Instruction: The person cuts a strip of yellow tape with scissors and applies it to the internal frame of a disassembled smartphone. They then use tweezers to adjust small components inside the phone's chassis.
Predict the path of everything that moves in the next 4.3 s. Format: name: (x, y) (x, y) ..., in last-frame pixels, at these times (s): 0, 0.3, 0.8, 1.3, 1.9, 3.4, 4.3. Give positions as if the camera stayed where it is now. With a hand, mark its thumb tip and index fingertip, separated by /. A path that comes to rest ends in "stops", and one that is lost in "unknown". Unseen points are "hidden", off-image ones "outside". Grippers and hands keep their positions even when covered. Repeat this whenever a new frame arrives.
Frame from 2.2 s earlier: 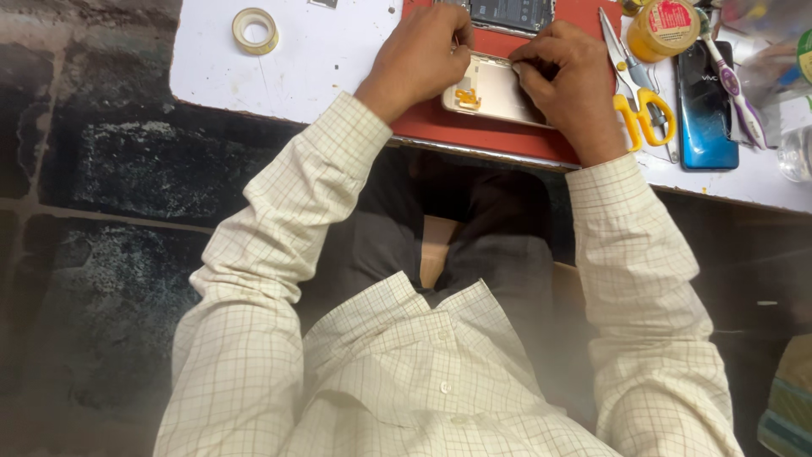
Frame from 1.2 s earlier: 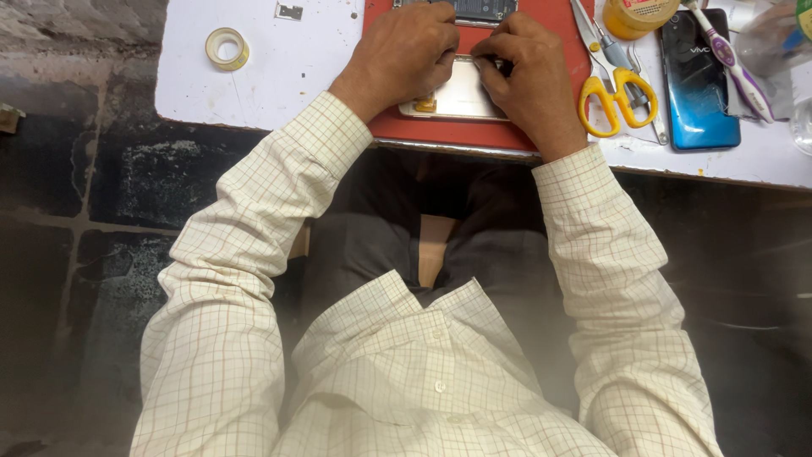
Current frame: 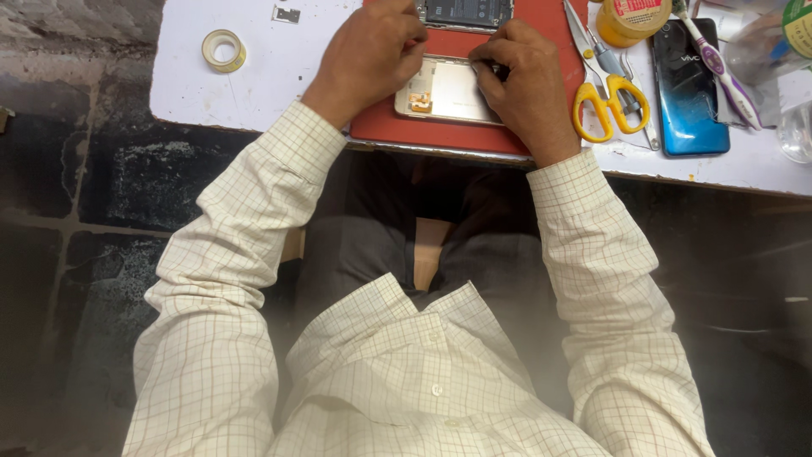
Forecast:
metal tweezers: (641, 107) (641, 107) (641, 107) (641, 107) hidden (554, 78) (454, 78)
left hand: (422, 47)/(418, 43) (421, 52)/(415, 50) (419, 52)/(415, 50) (415, 51)/(411, 48) (429, 75)/(418, 46) (427, 150)/(430, 13) (425, 153)/(424, 16)
right hand: (475, 63)/(475, 57) (474, 62)/(474, 56) (474, 62)/(473, 56) (541, 19)/(539, 13) (576, 126)/(613, 89) (568, 106)/(569, 80) (460, 87)/(460, 66)

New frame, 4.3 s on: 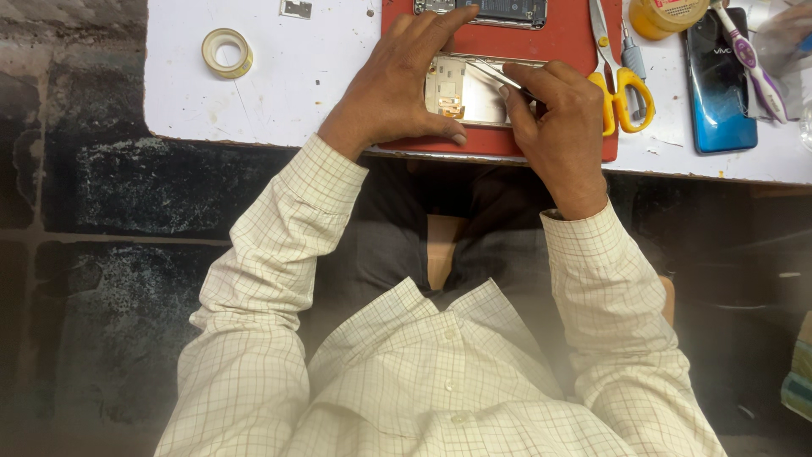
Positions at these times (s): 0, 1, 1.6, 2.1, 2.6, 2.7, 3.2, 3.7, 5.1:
metal tweezers: (502, 79) (493, 80) (498, 81) (497, 79) (491, 81) (493, 80) (494, 76) (494, 75) (637, 52)
left hand: (459, 152)/(470, 12) (461, 154)/(472, 13) (461, 153)/(470, 15) (459, 154)/(471, 13) (460, 155)/(470, 14) (460, 154)/(470, 14) (459, 154)/(472, 16) (460, 153)/(471, 18) (430, 68)/(439, 31)

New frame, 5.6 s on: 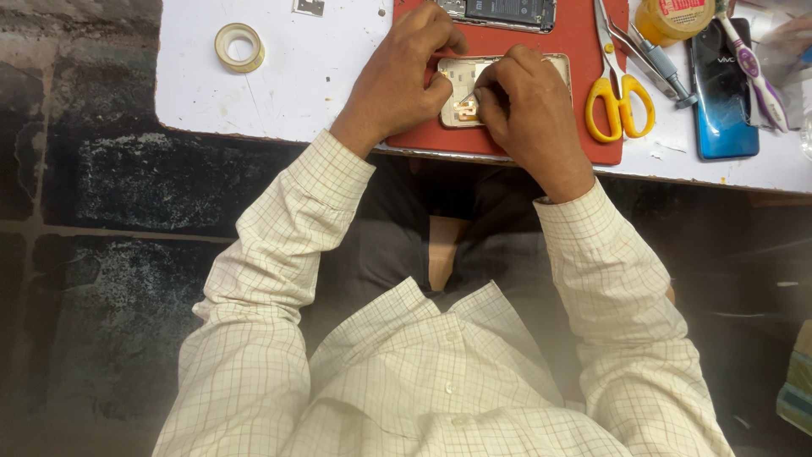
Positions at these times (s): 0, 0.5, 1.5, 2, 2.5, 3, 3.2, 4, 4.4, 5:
small thin metal button strip: (471, 94) (467, 93) (478, 60) (476, 63) (478, 59) (476, 58) (475, 57) stops
left hand: (439, 75)/(453, 53) (437, 74)/(454, 59) (469, 64)/(469, 59) (466, 55)/(456, 59) stops
right hand: (480, 90)/(489, 85) (474, 92)/(478, 83) (495, 66)/(483, 75) (492, 66)/(482, 66) (495, 60)/(488, 67) (494, 52)/(485, 60) (491, 54)/(482, 59) (482, 60)/(476, 62) stops

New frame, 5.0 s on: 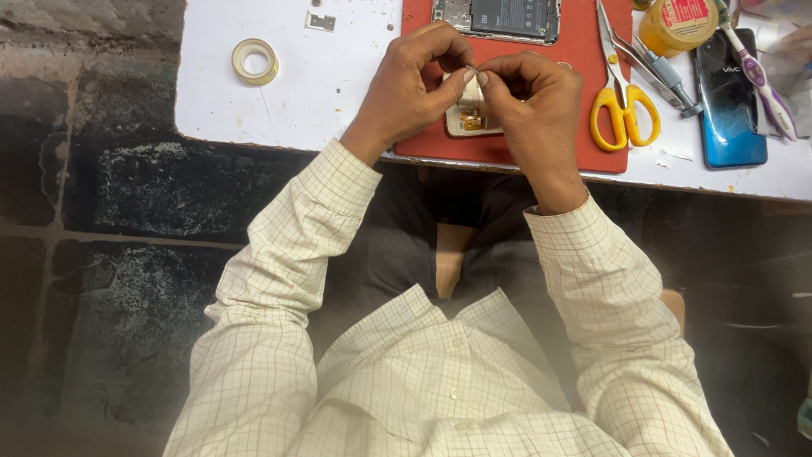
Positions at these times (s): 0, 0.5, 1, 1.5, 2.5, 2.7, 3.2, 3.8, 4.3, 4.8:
small thin metal button strip: (475, 70) (478, 69) (487, 67) (487, 67) (479, 59) (476, 54) (475, 53) (476, 54) (477, 65) (477, 65)
right hand: (483, 73)/(481, 71) (488, 73)/(489, 72) (498, 69)/(495, 69) (500, 72)/(500, 67) (497, 55)/(488, 50) (506, 57)/(495, 47) (496, 63)/(497, 43) (488, 61)/(492, 38) (486, 68)/(491, 62) (490, 69)/(496, 68)

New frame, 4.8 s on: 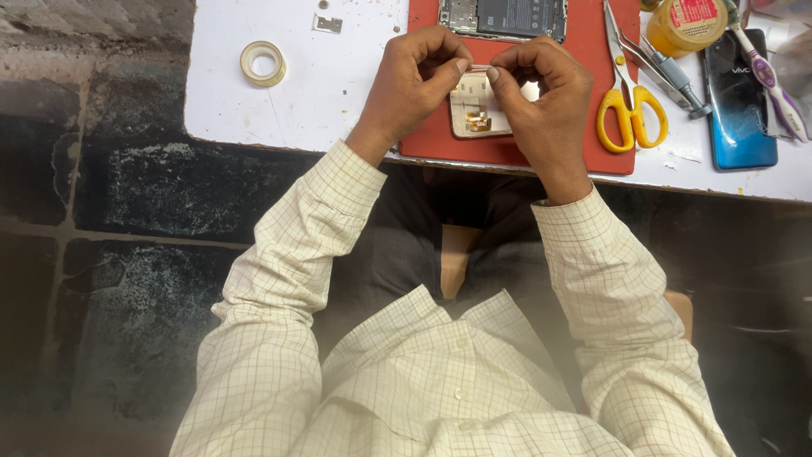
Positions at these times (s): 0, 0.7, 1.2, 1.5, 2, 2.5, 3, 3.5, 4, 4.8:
right hand: (492, 70)/(498, 69) (494, 72)/(499, 68) (494, 73)/(499, 69) (491, 74)/(502, 60) (501, 64)/(508, 56) (490, 71)/(492, 62) (484, 69)/(482, 61) (482, 70)/(486, 67) (484, 68)/(489, 65) (473, 70)/(483, 68)

